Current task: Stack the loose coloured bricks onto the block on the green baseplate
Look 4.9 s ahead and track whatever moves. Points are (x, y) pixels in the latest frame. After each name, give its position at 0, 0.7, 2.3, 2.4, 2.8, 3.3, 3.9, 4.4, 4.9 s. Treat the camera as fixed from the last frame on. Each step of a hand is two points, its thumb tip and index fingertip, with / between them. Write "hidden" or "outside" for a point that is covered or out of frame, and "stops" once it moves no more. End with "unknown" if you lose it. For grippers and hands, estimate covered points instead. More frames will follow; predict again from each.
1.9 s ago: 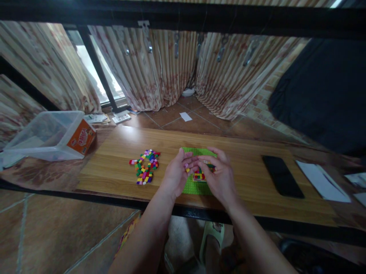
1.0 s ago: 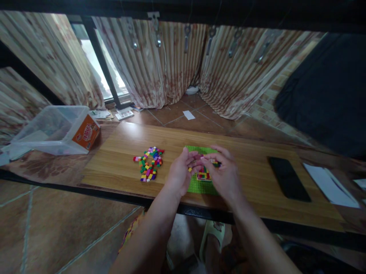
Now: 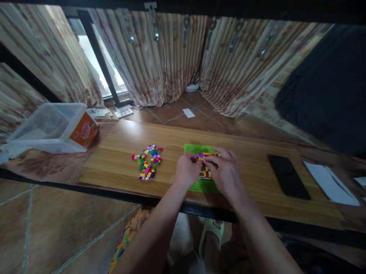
left hand: (200, 162)/(200, 161) (200, 162)/(200, 161) (178, 155)/(179, 155) unknown
right hand: (207, 160)/(203, 161) (209, 160)/(206, 159) (206, 156)/(208, 151) (187, 161)/(187, 157) (132, 161)/(132, 161) (149, 158)/(144, 153) (214, 169)/(211, 173) (236, 159)/(230, 156) (211, 162)/(205, 161)

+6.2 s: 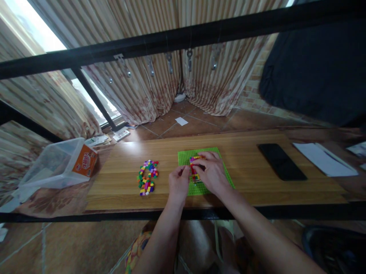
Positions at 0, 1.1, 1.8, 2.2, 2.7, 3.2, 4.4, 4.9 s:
left hand: (190, 167)/(192, 170) (193, 166)/(192, 170) (195, 169)/(194, 172) (185, 169)/(187, 171) (184, 170)/(186, 169) (183, 169)/(183, 169) (191, 168)/(189, 168) (192, 168)/(190, 169)
right hand: (195, 164)/(191, 165) (192, 162)/(193, 157) (192, 166)/(190, 171) (191, 167)/(189, 167) (185, 173)/(182, 173) (209, 156)/(206, 155) (212, 166)/(212, 166) (210, 166)/(213, 166)

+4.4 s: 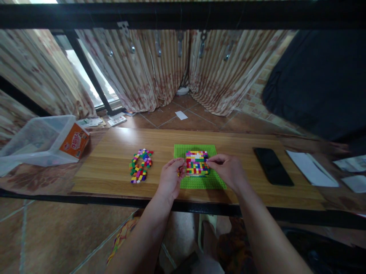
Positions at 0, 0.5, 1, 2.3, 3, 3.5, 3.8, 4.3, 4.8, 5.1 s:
small white brick: hidden hidden (186, 161) (197, 160) (204, 161) hidden hidden hidden hidden hidden
small pink brick: hidden hidden hidden hidden hidden hidden (185, 168) (189, 166) (210, 155) (202, 160)
left hand: (186, 161)/(184, 161) (187, 162)/(185, 162) (191, 161)/(189, 160) (193, 163)/(190, 160) (199, 166)/(198, 167) (196, 164)/(195, 168) (182, 156)/(189, 160) (181, 155)/(191, 159) (187, 160)/(189, 162) (191, 163)/(190, 164)
right hand: (207, 163)/(207, 163) (205, 162)/(207, 162) (208, 163)/(210, 163) (200, 160)/(195, 160) (206, 162)/(203, 164) (203, 163)/(207, 161) (203, 162)/(206, 162) (190, 168)/(187, 167) (211, 156)/(208, 156) (204, 161)/(199, 162)

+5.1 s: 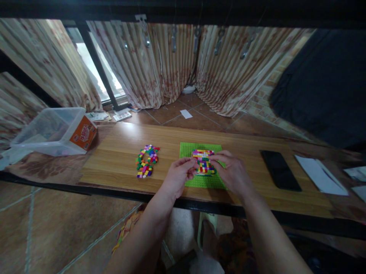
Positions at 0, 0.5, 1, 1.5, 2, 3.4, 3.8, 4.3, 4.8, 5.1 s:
left hand: (199, 161)/(198, 161) (198, 161)/(197, 161) (198, 161)/(197, 161) (198, 159)/(196, 161) (183, 150)/(196, 156) (199, 162)/(198, 165) (198, 162)/(198, 165) (198, 161)/(198, 164) (190, 152)/(193, 158) (177, 146)/(190, 153)
right hand: (212, 160)/(206, 160) (211, 160)/(207, 160) (211, 156)/(213, 154) (211, 156)/(212, 152) (198, 163)/(192, 160) (210, 162)/(203, 163) (214, 155)/(213, 151) (208, 155)/(217, 146) (210, 154)/(216, 146) (194, 165)/(189, 162)

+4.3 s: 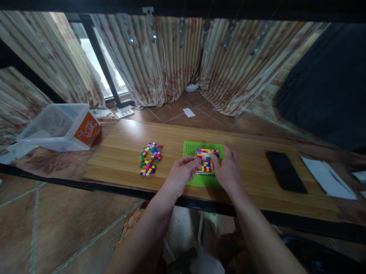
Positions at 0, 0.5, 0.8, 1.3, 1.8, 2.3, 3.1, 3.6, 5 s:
small yellow brick: hidden (187, 170) (189, 166) (198, 161) (208, 161) hidden hidden hidden hidden
left hand: (202, 160)/(202, 163) (195, 151)/(197, 157) (181, 145)/(194, 152) (186, 145)/(196, 152) (206, 167)/(209, 164) (215, 173)/(216, 168) (214, 173)/(214, 164) (214, 173)/(214, 164) (166, 145)/(180, 148)
right hand: (212, 154)/(222, 145) (214, 153)/(220, 145) (199, 164)/(193, 160) (201, 161)/(197, 161) (210, 160)/(209, 162) (211, 159)/(208, 160) (211, 156)/(215, 154) (210, 157)/(213, 154) (215, 153)/(215, 149)

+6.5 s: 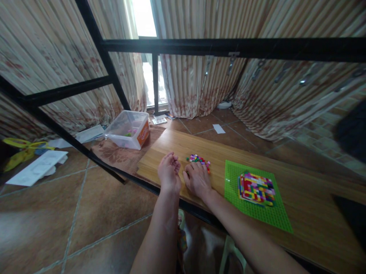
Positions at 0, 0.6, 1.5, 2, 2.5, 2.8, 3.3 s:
left hand: (173, 156)/(173, 153) (186, 161)/(183, 161) (186, 159)/(189, 160) (192, 155)/(195, 156) (184, 155)/(186, 157) (186, 156)/(190, 156) (189, 157)/(191, 158)
right hand: (184, 172)/(187, 173) (184, 170)/(187, 174) (207, 146)/(201, 161) (192, 147)/(193, 157) (214, 142)/(213, 141) (207, 147)/(204, 148) (209, 174)/(213, 168)

